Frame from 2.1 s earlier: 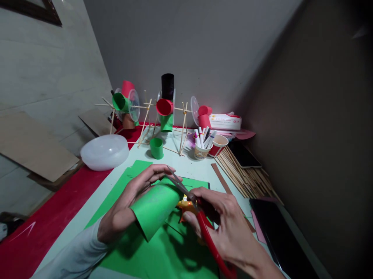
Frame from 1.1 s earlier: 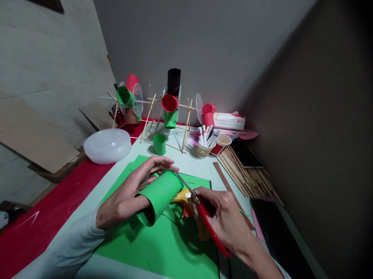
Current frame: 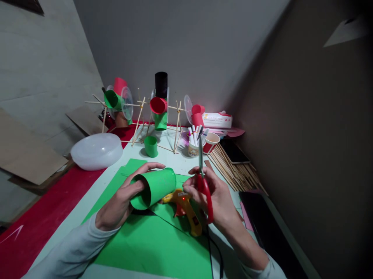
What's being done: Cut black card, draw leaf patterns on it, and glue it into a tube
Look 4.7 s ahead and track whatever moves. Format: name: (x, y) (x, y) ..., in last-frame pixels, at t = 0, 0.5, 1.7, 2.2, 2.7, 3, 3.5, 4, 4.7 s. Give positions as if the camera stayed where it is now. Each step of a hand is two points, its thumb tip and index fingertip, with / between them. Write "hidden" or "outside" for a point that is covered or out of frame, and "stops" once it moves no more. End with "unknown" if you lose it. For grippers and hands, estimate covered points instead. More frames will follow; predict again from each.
green paper cup: (154, 188) (163, 204) (165, 189) (162, 189) (165, 190) (157, 169) (166, 152) (171, 151) (166, 152)
red-handled scissors: (202, 180) (201, 181) (209, 178) (197, 197) (197, 195) (216, 178) (215, 178) (212, 179) (211, 178)
left hand: (156, 175)/(164, 166) (163, 201)/(171, 171) (154, 193)/(161, 157) (147, 187)/(160, 157) (155, 189)/(167, 161) (149, 165)/(155, 164) (165, 144)/(168, 148) (171, 146)/(170, 146) (146, 181)/(149, 185)
right hand: (182, 188)/(192, 177) (181, 190)/(191, 175) (194, 176)/(197, 176) (184, 199)/(186, 188) (184, 193)/(193, 199) (202, 171)/(202, 178) (204, 171)/(203, 175) (200, 173)/(201, 178) (199, 176)/(201, 177)

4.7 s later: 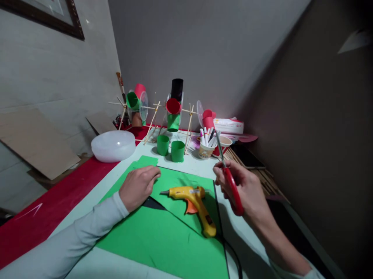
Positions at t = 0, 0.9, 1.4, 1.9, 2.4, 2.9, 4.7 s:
red-handled scissors: (227, 172) (229, 174) (236, 172) (211, 172) (198, 180) (193, 190) (219, 177)
left hand: (158, 174)/(160, 180) (149, 157)/(149, 153) (152, 161)/(151, 158) (149, 160)/(148, 159) (147, 161)/(148, 160) (151, 160)/(151, 161) (151, 195)/(153, 196)
right hand: (213, 169)/(215, 172) (217, 167)/(217, 173) (235, 163)/(230, 160) (220, 179)/(214, 176) (210, 190)/(203, 182) (203, 197)/(199, 190) (227, 183)/(223, 173)

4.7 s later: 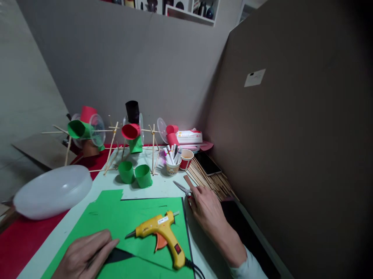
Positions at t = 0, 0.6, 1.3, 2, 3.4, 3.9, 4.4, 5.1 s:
red-handled scissors: (187, 192) (186, 192) (187, 193) (187, 191) (194, 199) stops
red paper cup: (172, 130) (172, 130) (172, 130) (172, 130) (175, 129) (177, 126) (185, 120) (191, 127)
red paper cup: (173, 140) (173, 140) (173, 140) (173, 140) (174, 141) (176, 137) (178, 134) (177, 143)
clear round plastic lid: (162, 130) (162, 130) (162, 130) (162, 130) (162, 124) (170, 122) (177, 121) hidden
left hand: (110, 252)/(116, 247) (122, 260)/(128, 277) (146, 241)/(144, 254) (158, 227)/(155, 238) (178, 136)/(175, 133) unknown
right hand: (193, 198)/(189, 188) (192, 196)/(190, 195) (192, 197)/(189, 198) (189, 198)/(187, 198) (173, 127)/(175, 123) (180, 121)/(181, 127) (187, 120)/(185, 117) (189, 128)/(192, 123)

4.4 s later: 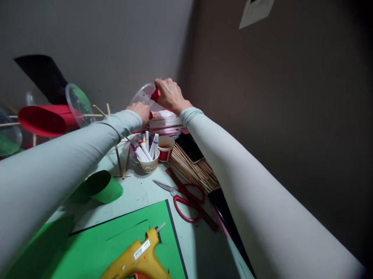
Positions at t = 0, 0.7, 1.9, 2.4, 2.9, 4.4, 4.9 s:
red paper cup: (156, 95) (166, 104) (193, 133) (135, 239) (174, 174) (182, 147) (182, 147)
red paper cup: (150, 116) (150, 129) stops
clear round plastic lid: (145, 97) hidden hidden (131, 146) (131, 146) (131, 146) (137, 126)
left hand: (156, 116)/(148, 118) (162, 99)/(162, 88) (170, 108)/(173, 110) outside/(120, 209) (83, 278)/(99, 228) (124, 272)/outside (137, 128)/(137, 130)
right hand: (159, 95)/(155, 90) (163, 106)/(167, 98) (212, 87)/(198, 94) (164, 238)/(148, 202) (167, 181)/(170, 161) (181, 193)/(188, 204) (160, 129)/(160, 122)

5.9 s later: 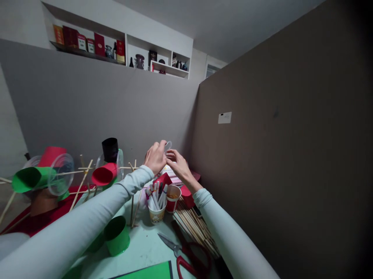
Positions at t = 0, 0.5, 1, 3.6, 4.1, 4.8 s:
clear round plastic lid: (166, 148) (143, 197) outside outside stops
left hand: (171, 154)/(168, 147) (115, 190)/(121, 183) unknown
right hand: (163, 159)/(164, 153) (199, 192)/(196, 190) unknown

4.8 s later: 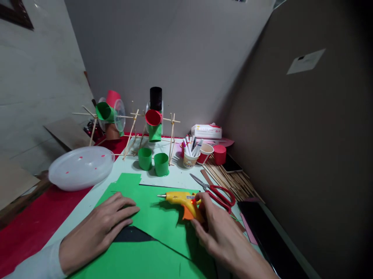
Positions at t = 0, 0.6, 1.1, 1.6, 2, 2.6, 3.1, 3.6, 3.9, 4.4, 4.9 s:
yellow hot glue gun: (186, 202) (211, 187) stops
small green card piece: (166, 224) (159, 224) (163, 218) (151, 196) (156, 201) (159, 217) (157, 224) (157, 224) (157, 224) hidden hidden
black card strips: (134, 235) (134, 235) (179, 236) (181, 224) (177, 232) (195, 219) (224, 193) (151, 232) (153, 222) (149, 232) (154, 225)
left hand: (131, 222)/(141, 212) (132, 236)/(142, 210) (129, 232)/(147, 208) (132, 211)/(141, 197) (133, 217)/(142, 198) (135, 237)/(148, 207) (133, 239)/(147, 212) (119, 211)/(137, 186) (127, 231)/(129, 225) (122, 237)/(132, 220) (133, 233)/(140, 197)
right hand: (196, 220)/(194, 209) (215, 197)/(218, 196) (199, 208)/(197, 206) (182, 234)/(180, 210) (189, 223)/(181, 213) (196, 205)/(190, 199) (254, 176)/(255, 173) (192, 186)/(195, 177) (192, 187)/(197, 178) (183, 203)/(183, 201) (174, 215)/(175, 198)

